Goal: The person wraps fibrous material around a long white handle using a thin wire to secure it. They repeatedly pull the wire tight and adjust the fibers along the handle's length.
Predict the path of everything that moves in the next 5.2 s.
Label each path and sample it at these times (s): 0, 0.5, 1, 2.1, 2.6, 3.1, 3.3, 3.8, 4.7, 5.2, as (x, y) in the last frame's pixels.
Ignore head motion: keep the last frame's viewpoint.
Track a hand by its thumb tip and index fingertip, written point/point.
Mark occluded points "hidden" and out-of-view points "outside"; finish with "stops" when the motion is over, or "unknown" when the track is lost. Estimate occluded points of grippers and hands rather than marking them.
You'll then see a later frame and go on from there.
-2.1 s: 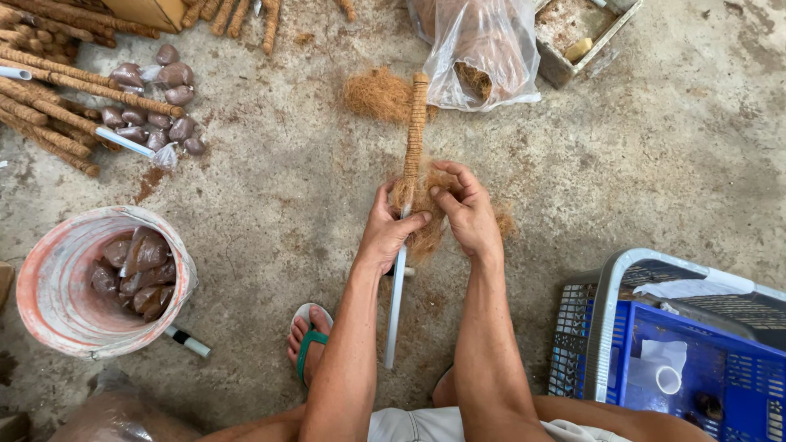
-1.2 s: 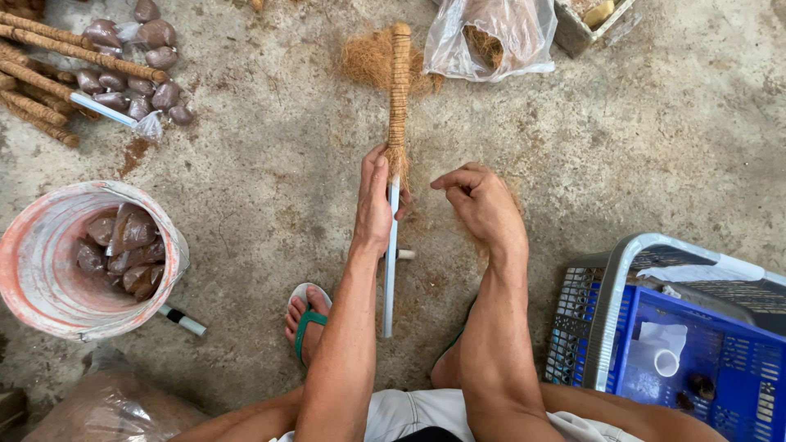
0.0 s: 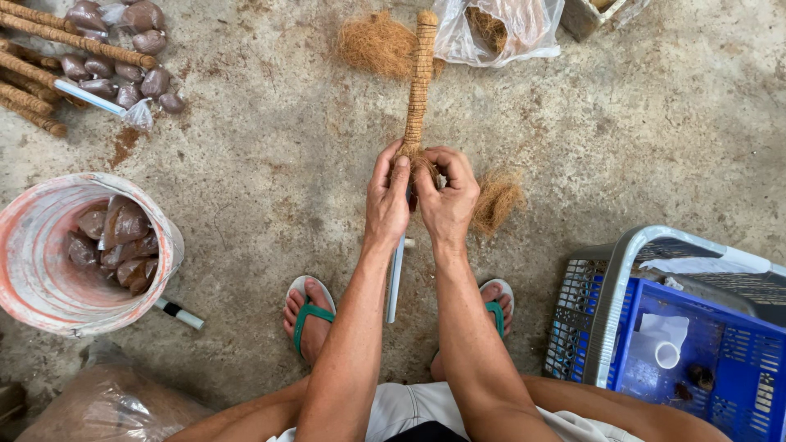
tuft of brown coir fiber: (422, 176) (401, 174) (406, 188) (411, 195) (407, 196) (407, 201) stops
left hand: (402, 158)/(405, 137) (399, 162)/(398, 148) (406, 168)/(402, 150) (396, 161)/(403, 154) (389, 165)/(400, 155) (389, 167)/(401, 155) (393, 168)/(405, 160) (391, 169)/(403, 166) (406, 177)/(397, 173) (412, 179)/(403, 176)
right hand: (421, 164)/(427, 154) (407, 174)/(402, 154) (409, 168)/(409, 148) (416, 163)/(419, 160) (409, 170)/(413, 160) (413, 175)/(415, 163) (414, 172)/(418, 167) (415, 180)/(418, 173) (416, 172)/(417, 168) (420, 169)/(419, 169)

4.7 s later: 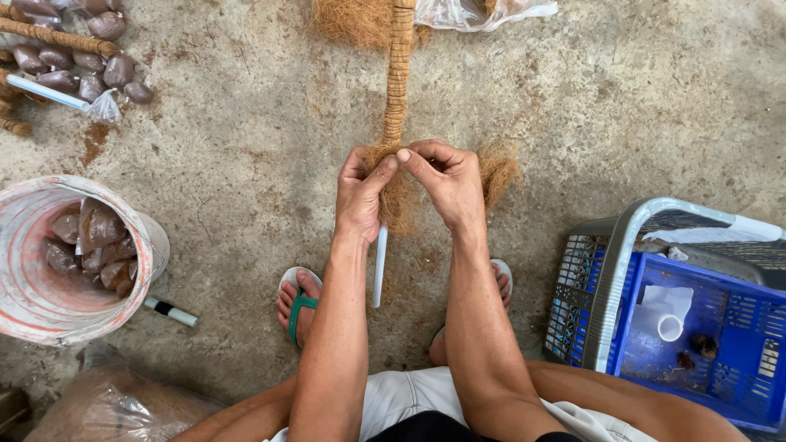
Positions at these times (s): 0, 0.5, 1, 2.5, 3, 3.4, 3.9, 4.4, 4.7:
white pipe partly wrapped in coir: (392, 150) (396, 151) (396, 151) (416, 147) (426, 147) (427, 152) (425, 145) (393, 161) (373, 163)
tuft of brown coir fiber: (394, 188) (397, 190) (400, 186) (417, 163) (422, 165) (415, 168) (406, 173) (398, 177) (376, 178)
left hand: (392, 161)/(383, 157) (399, 163)/(389, 160) (383, 150)/(389, 155) (412, 153)/(393, 140) (418, 155)/(404, 149) (417, 159)/(414, 159) (416, 162)/(416, 150) (383, 146)/(391, 146) (355, 144)/(368, 146)
right hand: (402, 156)/(404, 151) (407, 152)/(406, 151) (406, 147)/(408, 140) (426, 146)/(414, 138) (430, 144)/(422, 140) (425, 140)/(420, 146) (416, 139)/(415, 139) (409, 147)/(390, 148) (397, 170)/(394, 145)

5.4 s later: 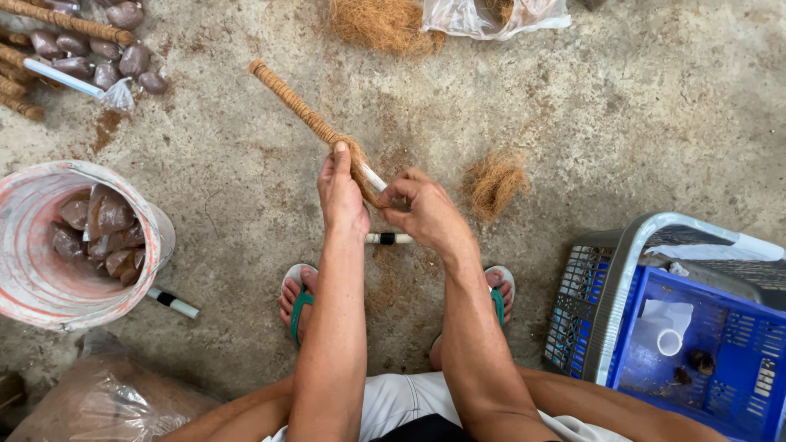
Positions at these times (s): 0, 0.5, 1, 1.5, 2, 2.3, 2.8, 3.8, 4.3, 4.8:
white pipe partly wrapped in coir: (366, 172) (362, 172) (371, 168) (371, 162) (375, 156) (378, 155) (384, 151) (366, 159) (373, 163) (377, 160)
tuft of brown coir fiber: (366, 179) (369, 184) (383, 182) (383, 174) (383, 172) (388, 182) (393, 183) (378, 178) stops
left hand: (338, 147)/(350, 148) (340, 147)/(357, 151) (355, 147)/(366, 147) (366, 148)/(373, 146) (371, 149)/(378, 150) (374, 150)/(381, 150) (382, 151)/(391, 150) (355, 145)/(374, 148) (361, 150)/(380, 150) (368, 149)/(386, 147)
right hand: (382, 218)/(384, 201) (385, 209)/(385, 200) (403, 192)/(406, 179) (380, 188)/(388, 173) (380, 182)/(394, 165) (388, 168)/(394, 164) (397, 163)/(402, 162) (390, 199)/(390, 178) (379, 196)/(374, 183) (383, 182)/(392, 173)

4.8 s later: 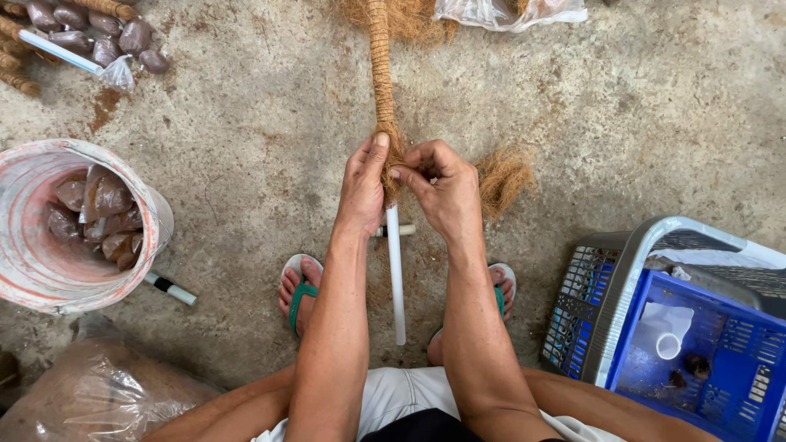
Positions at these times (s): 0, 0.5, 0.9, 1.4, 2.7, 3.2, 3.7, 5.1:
white pipe partly wrapped in coir: (388, 150) (390, 148) (385, 148) (390, 145) (338, 144) (328, 86) outside (400, 13)
tuft of brown coir fiber: (391, 168) (391, 170) (392, 169) (393, 172) (350, 159) (343, 113) outside (368, 117)
tube spool of thin black wire: (391, 230) (391, 230) (391, 230) (391, 230) (384, 231) (479, 142) outside outside
left hand: (380, 138)/(398, 137) (385, 136)/(399, 138) (382, 135)/(399, 138) (385, 140)/(402, 147) (338, 134)/(353, 146) (321, 68)/(349, 80) outside (420, 83)/(427, 60)
right hand: (394, 173)/(404, 164) (400, 170)/(401, 158) (397, 171)/(406, 150) (399, 170)/(398, 156) (372, 243)/(373, 224) (494, 118)/(479, 101) outside (781, 205)/(715, 196)

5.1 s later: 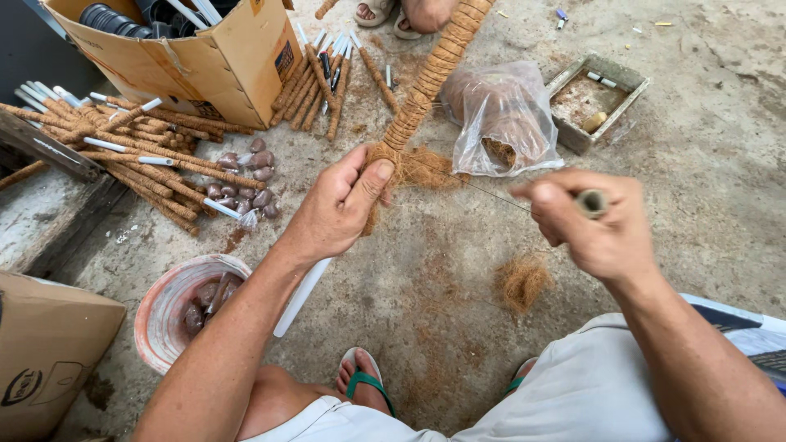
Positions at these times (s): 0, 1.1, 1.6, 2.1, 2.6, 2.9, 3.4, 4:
white pipe partly wrapped in coir: (384, 153) (432, 207) (430, 205) (415, 191) (421, 203) (426, 214) (439, 218) (437, 213)
tuft of brown coir fiber: (378, 184) (421, 215) (418, 215) (405, 205) (411, 215) (415, 222) (430, 227) (427, 224)
tube spool of thin black wire: (589, 204) (502, 235) (485, 232) (515, 211) (532, 216) (499, 234) (495, 241) (491, 231)
left hand: (389, 166)/(400, 169) (433, 231)/(444, 218) (430, 228)/(436, 218) (421, 218)/(424, 215) (426, 225)/(432, 220) (429, 234)/(439, 228) (435, 239)/(432, 244) (433, 230)/(432, 246)
right hand: (541, 193)/(533, 202) (448, 241)/(455, 217) (441, 244)/(450, 224) (467, 231)/(490, 233) (474, 224)/(500, 232) (452, 233)/(455, 223) (448, 236)/(467, 227) (444, 230)/(462, 224)

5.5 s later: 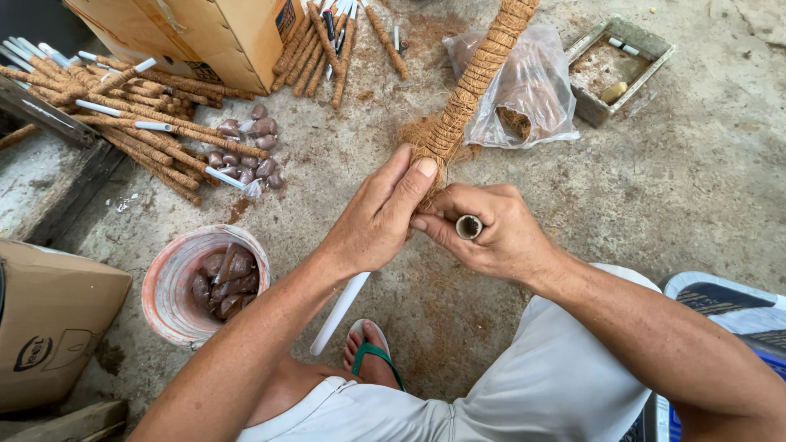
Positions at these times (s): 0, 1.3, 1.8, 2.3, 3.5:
white pipe partly wrapped in coir: (427, 160) (446, 180) (443, 192) (379, 148) (381, 250)
tuft of brown coir fiber: (427, 172) (440, 185) (435, 200) (379, 148) hidden
tube spool of thin black wire: (468, 227) (506, 200) (506, 202) (488, 223) (542, 203)
left hand: (425, 163)/(431, 181) (444, 189)/(436, 202) (460, 225)/(457, 201) (400, 153)/(384, 162) (447, 260)/(444, 253)
right hand: (420, 229)/(432, 221) (452, 208)/(467, 194) (458, 211)/(475, 203) (451, 225)/(467, 221) (496, 199)/(541, 207)

